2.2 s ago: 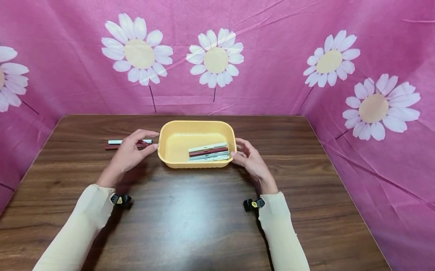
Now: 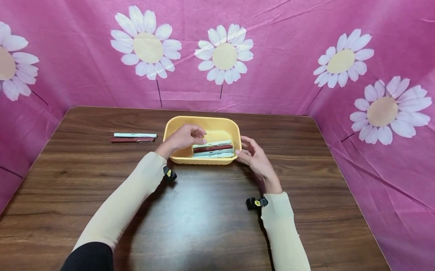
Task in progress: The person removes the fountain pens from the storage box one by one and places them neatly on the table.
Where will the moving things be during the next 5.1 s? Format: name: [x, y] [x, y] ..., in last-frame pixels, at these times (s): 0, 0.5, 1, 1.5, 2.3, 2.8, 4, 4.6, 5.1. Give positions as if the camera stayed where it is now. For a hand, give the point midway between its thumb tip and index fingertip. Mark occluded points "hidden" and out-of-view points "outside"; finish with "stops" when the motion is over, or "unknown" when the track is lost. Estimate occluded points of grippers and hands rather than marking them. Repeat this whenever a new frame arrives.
pale cream fountain pen: [213, 144] [213, 144] [212, 144] [212, 142] [212, 139] [211, 134] [201, 135] [195, 134] [187, 133]
left hand: [209, 139] [207, 146] [207, 149] [208, 144] [208, 137] [204, 132] [191, 132] [181, 131] [173, 131]

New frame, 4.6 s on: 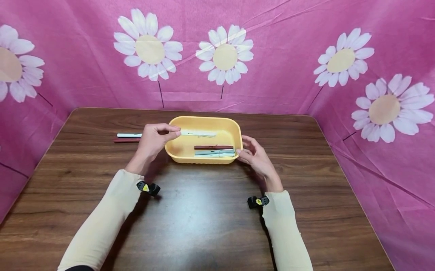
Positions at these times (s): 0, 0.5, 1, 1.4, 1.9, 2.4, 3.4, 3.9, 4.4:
pale cream fountain pen: [196, 133] [188, 133] [178, 132] [171, 131] [162, 132] [151, 134] [139, 142] [136, 144] [134, 144]
left hand: [182, 131] [174, 130] [165, 131] [157, 129] [147, 130] [137, 133] [125, 141] stops

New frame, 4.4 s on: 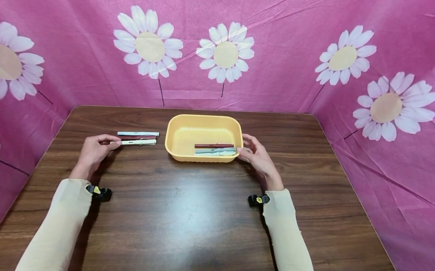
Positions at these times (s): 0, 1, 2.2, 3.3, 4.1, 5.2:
left hand: [123, 141] [123, 141] [142, 129] [175, 130] [193, 134] [208, 135]

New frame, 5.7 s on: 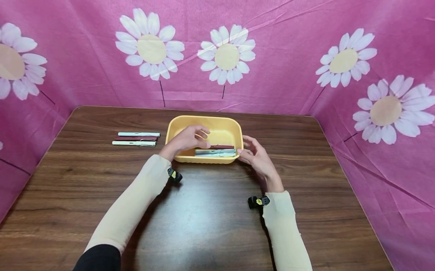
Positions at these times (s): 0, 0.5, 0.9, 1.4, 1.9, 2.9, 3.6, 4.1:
dark red fountain pen: [215, 147] [215, 147] [214, 148] [214, 146] [215, 140] [210, 134] [205, 132] [199, 133]
left hand: [214, 140] [214, 146] [212, 151] [213, 149] [213, 142] [204, 135] [198, 132] [192, 132]

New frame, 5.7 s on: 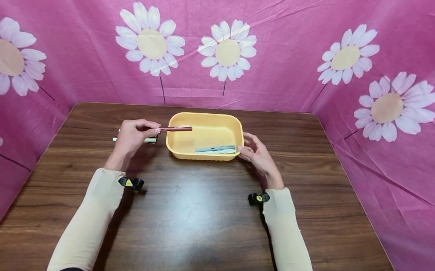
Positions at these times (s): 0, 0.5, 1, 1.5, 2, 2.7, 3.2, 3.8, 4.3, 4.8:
dark red fountain pen: [171, 129] [153, 124] [143, 130] [139, 135] [139, 142] [135, 144] stops
left hand: [163, 128] [144, 126] [137, 130] [129, 136] [130, 142] [128, 143] stops

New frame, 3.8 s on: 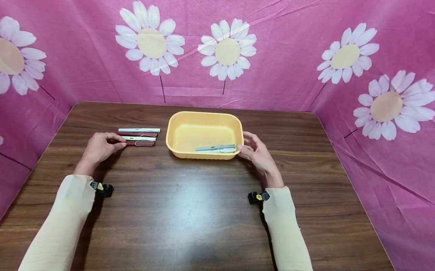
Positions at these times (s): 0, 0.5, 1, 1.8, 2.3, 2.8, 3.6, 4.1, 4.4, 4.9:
left hand: [126, 143] [127, 142] [126, 141] [136, 127] [146, 124] [154, 119] [175, 123] [191, 128] [202, 133] [210, 141]

